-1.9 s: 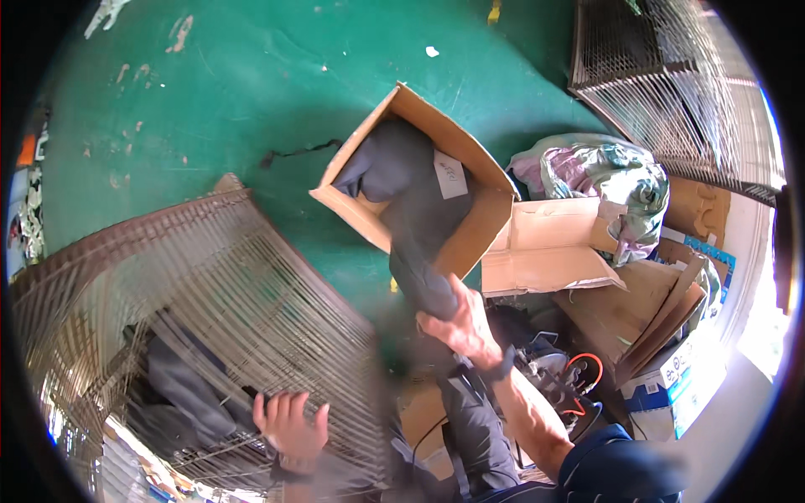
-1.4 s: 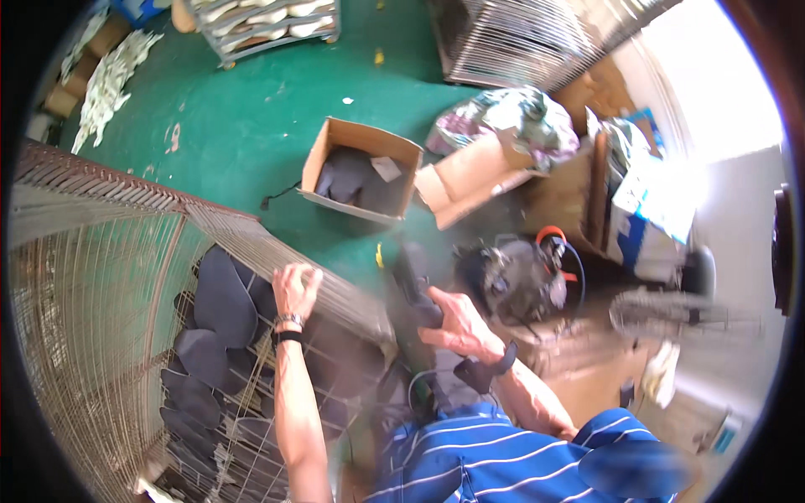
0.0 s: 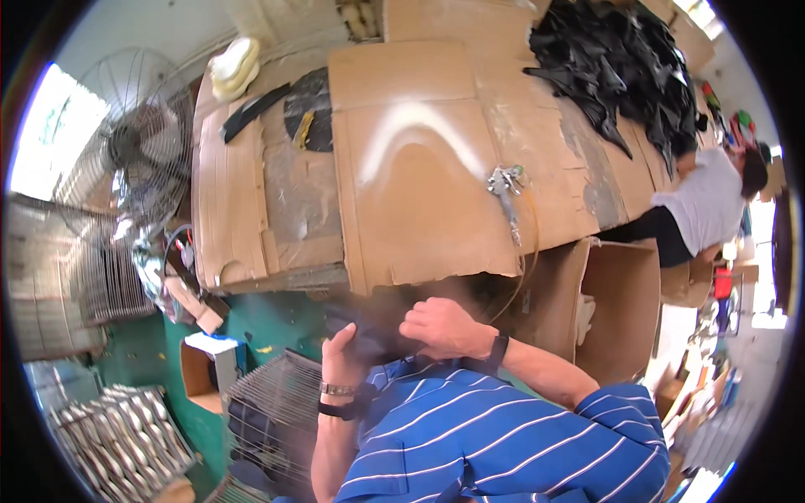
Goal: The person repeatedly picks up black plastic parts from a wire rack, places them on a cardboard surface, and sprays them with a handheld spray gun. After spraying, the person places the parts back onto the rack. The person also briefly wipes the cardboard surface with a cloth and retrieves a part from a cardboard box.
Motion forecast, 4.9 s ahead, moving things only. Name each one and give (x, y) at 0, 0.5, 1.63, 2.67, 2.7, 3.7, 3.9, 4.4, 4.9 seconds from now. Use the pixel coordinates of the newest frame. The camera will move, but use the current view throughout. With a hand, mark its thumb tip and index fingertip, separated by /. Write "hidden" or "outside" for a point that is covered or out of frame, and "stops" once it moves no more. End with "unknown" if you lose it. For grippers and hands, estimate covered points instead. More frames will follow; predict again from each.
stack of black saddle-shaped covers: (371, 329) (426, 220) (423, 207) (420, 222) (419, 222) (422, 226) (424, 231) (426, 234) (436, 218)
left hand: (349, 327)/(359, 318) (399, 236)/(387, 212) (411, 237)/(382, 229) (426, 249)/(401, 248) (426, 249)/(402, 248) (422, 249)/(405, 252) (424, 250)/(407, 253) stops
right hand: (420, 345)/(411, 332) (488, 246)/(457, 238) (451, 223)/(450, 227) (423, 189)/(430, 185) (423, 189)/(429, 185) (411, 182)/(417, 171) (390, 191)/(397, 171) (396, 198)/(400, 178) (477, 236)/(491, 245)

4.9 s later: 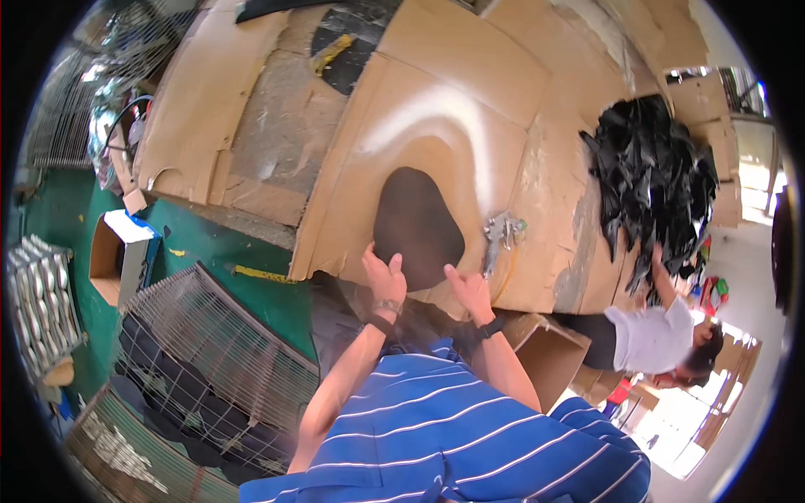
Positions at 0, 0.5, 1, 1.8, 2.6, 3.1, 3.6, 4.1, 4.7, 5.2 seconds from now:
stack of black saddle-shaped covers: (418, 230) (416, 232) (451, 204) (415, 201) stops
metal spray gun: (499, 234) (499, 234) (499, 234) (499, 234) (493, 231) (531, 281) (521, 403) (520, 436) (510, 437) (493, 455)
left hand: (394, 255)/(371, 244) (383, 242)/(370, 230) (419, 203)/(402, 175) (370, 206)/(352, 194) (409, 255)/(400, 212) (409, 256)/(398, 211) (415, 247)/(406, 204) (397, 221)/(389, 197) (286, 289)/(282, 288) (308, 288)/(304, 286)
right hand: (447, 269)/(453, 281) (448, 253)/(435, 251) (479, 226)/(476, 215) (436, 229)/(437, 235) (481, 254)/(496, 243) (522, 295)/(520, 298) (512, 421)/(523, 405) (507, 453)/(537, 428) (497, 453)/(528, 428) (484, 467)/(508, 442)

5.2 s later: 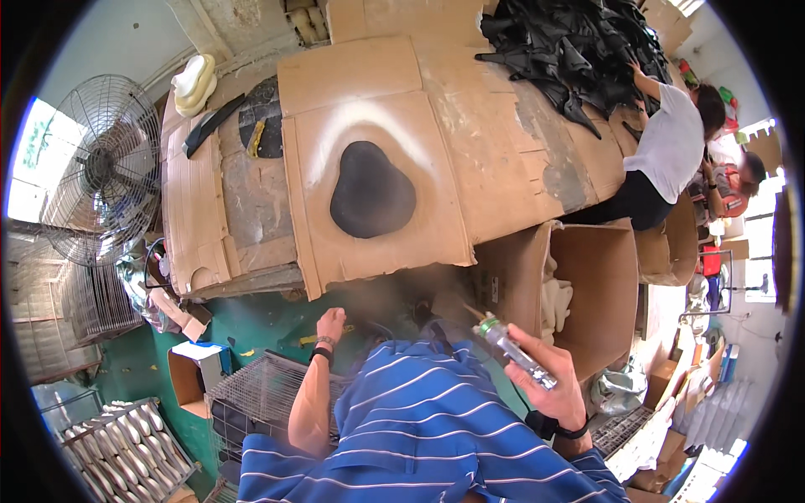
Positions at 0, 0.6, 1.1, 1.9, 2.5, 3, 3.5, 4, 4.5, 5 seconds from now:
metal spray gun: (513, 350) (523, 325) (548, 326) (553, 291) (494, 276) (397, 324) (314, 409) (296, 432) (325, 429) (342, 437)
black saddle-shaped cover: (371, 194) (371, 194) (371, 194) (374, 191) (293, 221) (271, 463) outside outside outside outside
left hand: (341, 309)/(339, 311) (342, 274)/(339, 271) (349, 233)/(337, 225) (342, 217)/(335, 214) (278, 272)/(272, 248) (292, 463)/(278, 454) outside outside outside outside
right hand: (509, 367)/(514, 325) (519, 344)/(527, 305) (544, 344)/(548, 306) (547, 308)/(549, 274) (496, 290)/(484, 260) (398, 348)/(397, 338) (320, 433)/(319, 423) (306, 455)/(295, 443) (337, 448)/(318, 441) (359, 457)/(343, 448)

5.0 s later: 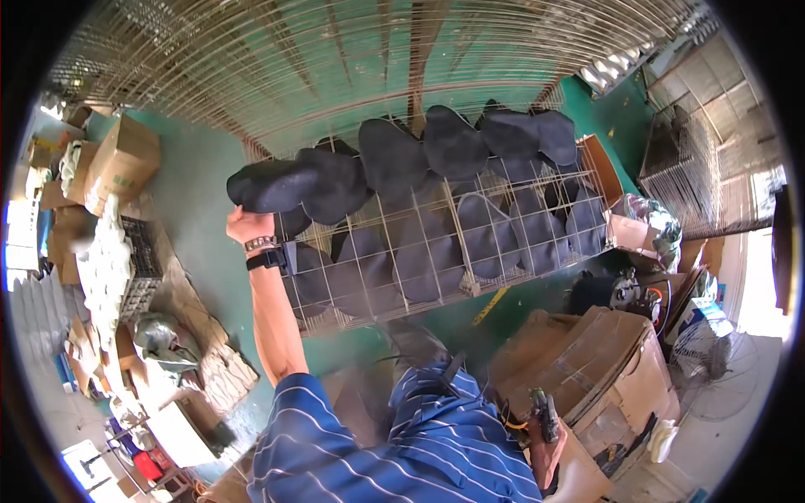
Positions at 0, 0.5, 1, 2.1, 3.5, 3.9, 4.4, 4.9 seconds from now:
metal spray gun: (543, 414) (522, 403) (526, 445) outside outside outside outside outside
black saddle-shaped cover: (270, 186) (276, 200) (280, 206) stops
black saddle-shaped cover: hidden hidden hidden (542, 492) (542, 492) (542, 492) (537, 495) outside
left hand: (237, 208)/(242, 186) (263, 232)/(265, 237) (458, 298)/(461, 289) (543, 355)/(541, 353) (542, 377)/(540, 375) (554, 434)/(555, 432) (548, 460)/(556, 459) (574, 486)/(572, 487)
right hand: (533, 424)/(542, 409) (511, 411)/(525, 390) (516, 449)/(534, 434) outside outside outside outside outside

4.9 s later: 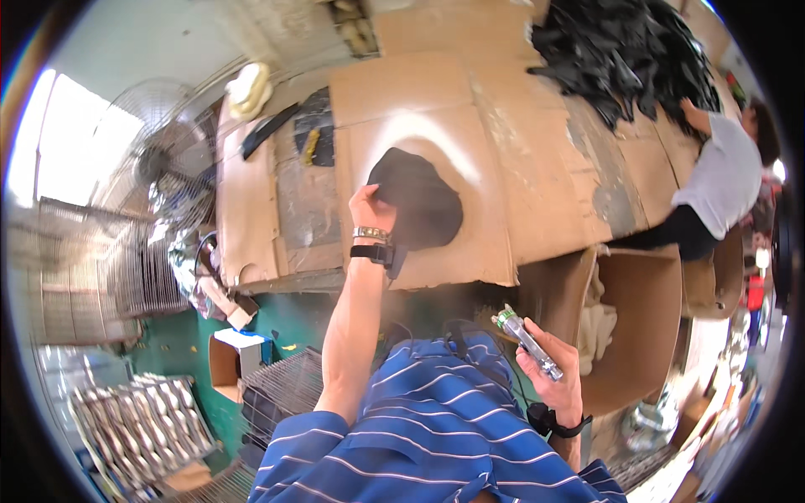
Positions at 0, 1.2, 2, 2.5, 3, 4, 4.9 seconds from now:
metal spray gun: (527, 342) (390, 373) (365, 416) (378, 389) (508, 332) (530, 373) (529, 370)
black saddle-shaped cover: (406, 189) outside outside outside stops
left hand: (375, 186)/(379, 180) outside (498, 490)/(514, 489) (400, 458)/(395, 465) (368, 380)/(367, 375) (355, 365)/(357, 364) (357, 363)/(359, 358)
right hand: (521, 355)/(528, 322) (402, 381)/(378, 370) (377, 421)/(357, 413) (390, 395)/(368, 385) (495, 342)/(503, 307) (521, 383)/(535, 352) (521, 388)/(534, 353)

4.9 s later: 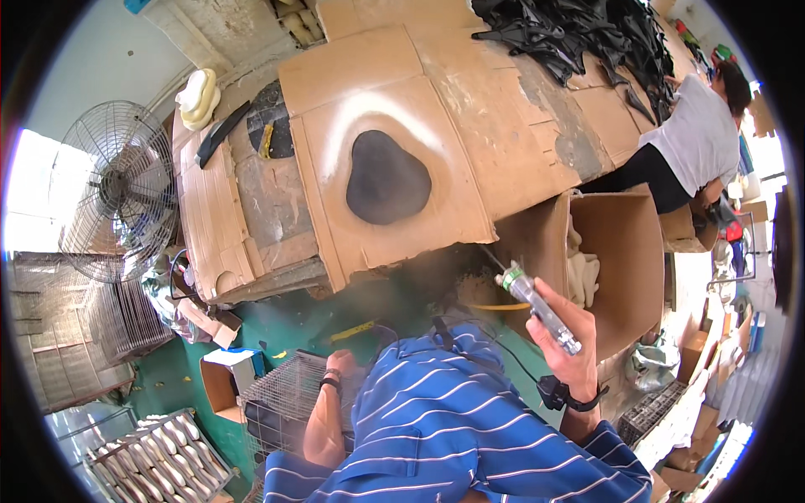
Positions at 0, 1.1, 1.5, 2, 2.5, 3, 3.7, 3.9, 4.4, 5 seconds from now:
metal spray gun: (538, 308) (569, 280) (545, 249) (476, 259) (383, 340) (362, 365) (396, 338) (432, 301) (541, 306) (535, 300)
black saddle-shaped cover: (386, 180) (410, 165) (398, 160) (272, 276) (339, 481) (452, 469) (412, 467) hidden hidden hidden
left hand: (350, 352)/(351, 347) (368, 207)/(361, 201) (360, 169)/(359, 168) (277, 289)/(259, 264) (359, 482)/(344, 481) (472, 455)/(481, 454) (439, 466)/(441, 468) (378, 453)/(377, 455) (332, 339)/(330, 334) (344, 362)/(348, 356)
right hand: (533, 330)/(540, 289) (564, 297)/(569, 259) (543, 267)/(542, 229) (484, 272)/(462, 245) (399, 349)/(373, 338) (377, 366)/(349, 365) (410, 345)/(381, 329) (444, 315)/(413, 285) (537, 325)/(539, 286) (529, 316)/(538, 276)

